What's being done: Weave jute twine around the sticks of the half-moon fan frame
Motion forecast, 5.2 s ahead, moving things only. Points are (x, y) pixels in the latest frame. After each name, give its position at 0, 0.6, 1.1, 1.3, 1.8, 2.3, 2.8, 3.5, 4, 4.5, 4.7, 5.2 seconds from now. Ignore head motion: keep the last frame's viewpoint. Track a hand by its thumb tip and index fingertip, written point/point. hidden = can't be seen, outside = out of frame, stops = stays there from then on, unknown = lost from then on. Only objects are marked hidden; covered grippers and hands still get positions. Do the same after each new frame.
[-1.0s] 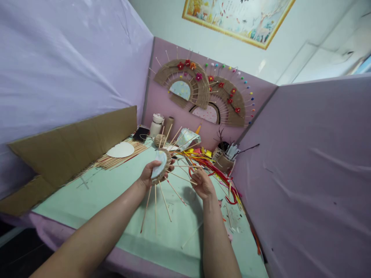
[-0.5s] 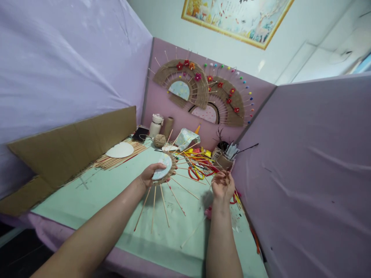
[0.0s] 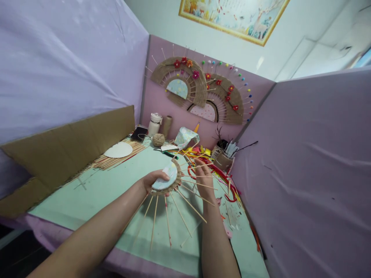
half-moon fan frame with sticks: (168, 178) (171, 179) (172, 182) (172, 181) (171, 178) (171, 179) (172, 181) (174, 188) (171, 189) (171, 190) (172, 189) (174, 198)
strand of jute twine: (189, 169) (188, 176) (190, 185) (193, 190) (196, 188) (198, 185) (197, 189) (187, 178) (186, 173) (188, 173) (194, 176) (203, 184)
left hand: (168, 179)/(181, 174) (172, 183)/(182, 179) (173, 185)/(182, 183) (173, 184)/(181, 182) (174, 179)/(182, 177) (174, 180)/(182, 178) (174, 183)/(181, 182) (175, 192)/(183, 190) (179, 177)/(181, 183) (180, 180)/(182, 181) (180, 180)/(182, 180) (184, 189)/(186, 188)
right hand: (198, 167)/(197, 163) (191, 170)/(191, 173) (190, 169)/(190, 171) (193, 169)/(195, 172) (211, 166)/(212, 174) (217, 167)/(214, 172) (221, 167)/(220, 172) (188, 168)/(186, 169) (193, 167)/(192, 167) (198, 166)/(197, 167) (205, 164)/(204, 169) (221, 164)/(218, 171)

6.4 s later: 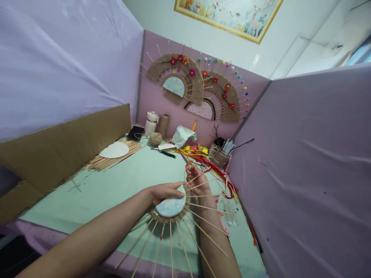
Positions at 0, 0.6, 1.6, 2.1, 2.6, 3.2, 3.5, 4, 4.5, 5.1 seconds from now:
half-moon fan frame with sticks: (172, 205) (172, 209) (168, 178) (168, 176) (167, 178) (168, 188) (168, 185) (165, 173) stops
strand of jute twine: (188, 176) (202, 184) (190, 172) (188, 178) (189, 182) (196, 182) (197, 181) (187, 175) (186, 177) (190, 185)
left hand: (184, 195)/(190, 188) (185, 200)/(190, 194) (176, 167)/(176, 162) (174, 164)/(172, 155) (173, 165)/(172, 156) (178, 176)/(182, 167) (176, 174)/(179, 165) (167, 160)/(166, 152) stops
right hand: (194, 163)/(193, 167) (218, 164)/(217, 165) (196, 167)/(197, 169) (190, 172)/(193, 174) (192, 170)/(194, 172) (209, 163)/(207, 167) (209, 164)/(210, 167) (189, 170)/(191, 173) (189, 170)/(192, 172) (194, 169)/(196, 171)

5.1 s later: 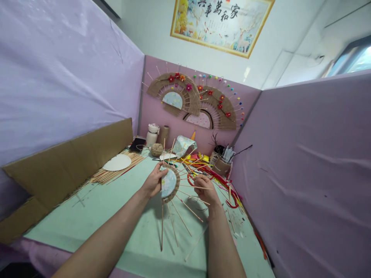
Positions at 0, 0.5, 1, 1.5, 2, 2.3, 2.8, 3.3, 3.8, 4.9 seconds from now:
strand of jute twine: (193, 195) (195, 196) (195, 196) (196, 196) (182, 193) (182, 195) (189, 200) (186, 191) (192, 198) (178, 196)
left hand: (170, 170)/(166, 163) (174, 175)/(172, 169) (173, 174)/(170, 169) (171, 172)/(168, 166) (165, 166)/(160, 161) (164, 167)/(160, 162) (166, 169)/(170, 166) (164, 167)/(164, 166) (166, 168)/(165, 166) (161, 165)/(160, 163)
right hand: (196, 178)/(198, 180) (211, 171)/(211, 177) (212, 172)/(212, 177) (207, 172)/(209, 178) (181, 193)/(182, 196) (182, 193)/(182, 196) (185, 188)/(186, 191) (185, 188)/(186, 191) (197, 177)/(201, 182) (176, 198)/(180, 201)

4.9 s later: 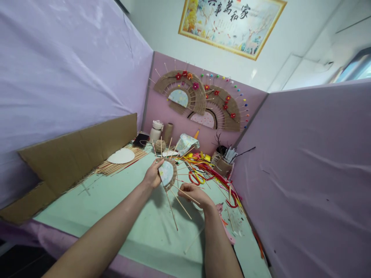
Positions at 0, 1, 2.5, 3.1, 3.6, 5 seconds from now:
half-moon fan frame with sticks: (167, 173) (176, 179) (166, 172) (162, 169) (161, 166) (160, 163)
strand of jute twine: (180, 192) (188, 183) (194, 179) (187, 193) (179, 192) (188, 193)
left hand: (165, 160)/(163, 159) (176, 174)/(178, 169) (168, 163)/(170, 163) (165, 161)/(166, 161) (160, 157)/(164, 157) (156, 155)/(162, 154)
right hand: (178, 193)/(182, 196) (185, 173)/(185, 174) (206, 169)/(206, 177) (205, 171)/(205, 174) (177, 186)/(180, 191) (198, 172)/(199, 178)

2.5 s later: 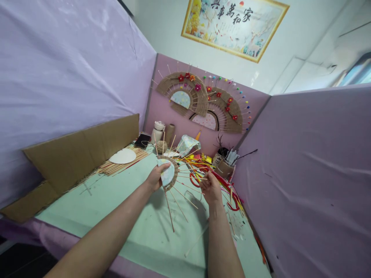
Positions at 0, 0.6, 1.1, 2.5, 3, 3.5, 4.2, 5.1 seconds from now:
half-moon fan frame with sticks: (168, 173) (164, 170) (162, 167) (162, 164) (161, 163) (159, 163) (164, 165) (167, 163)
strand of jute twine: (195, 181) (188, 195) (181, 194) (189, 194) (190, 194) (180, 190) (193, 194) (195, 195)
left hand: (170, 164)/(171, 164) (167, 162)/(168, 162) (162, 158)/(166, 158) (158, 155)/(164, 155) (155, 155)/(159, 154) (152, 155)/(158, 154) (157, 157)/(165, 156) (173, 163)/(181, 164)
right hand: (208, 171)/(208, 179) (207, 173)/(207, 176) (178, 188)/(181, 192) (200, 174)/(201, 179) (202, 174)/(202, 178) (177, 188)/(180, 193) (170, 182)/(172, 176) (180, 176)/(177, 176)

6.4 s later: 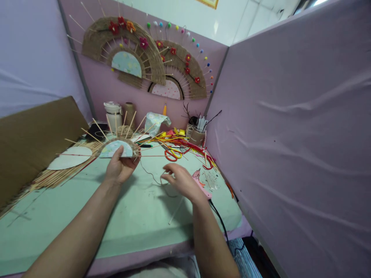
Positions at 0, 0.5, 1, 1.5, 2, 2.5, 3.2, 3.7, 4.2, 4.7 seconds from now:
strand of jute twine: (157, 181) (161, 181) (161, 181) (161, 181) (161, 181) (161, 181) (157, 181) (147, 168) (160, 180) (147, 179)
pink hot glue gun: (200, 184) (198, 183) (209, 160) (202, 159) (202, 158) (201, 176) (198, 182) stops
left hand: (124, 146)/(130, 142) (125, 148)/(131, 143) (127, 148)/(131, 143) (128, 149)/(132, 145) (128, 149)/(133, 145) (128, 149)/(132, 144) (132, 150)/(138, 146) (127, 148)/(134, 144) (121, 147)/(128, 144) (119, 146)/(123, 143)
right hand: (162, 176)/(162, 171) (201, 186)/(204, 190) (213, 165)/(205, 168) (205, 161)/(198, 164) (205, 163)/(197, 165) (204, 179)/(204, 181) (148, 168)/(146, 163) (149, 169)/(145, 169) (164, 158)/(165, 163) (143, 182)/(147, 186)

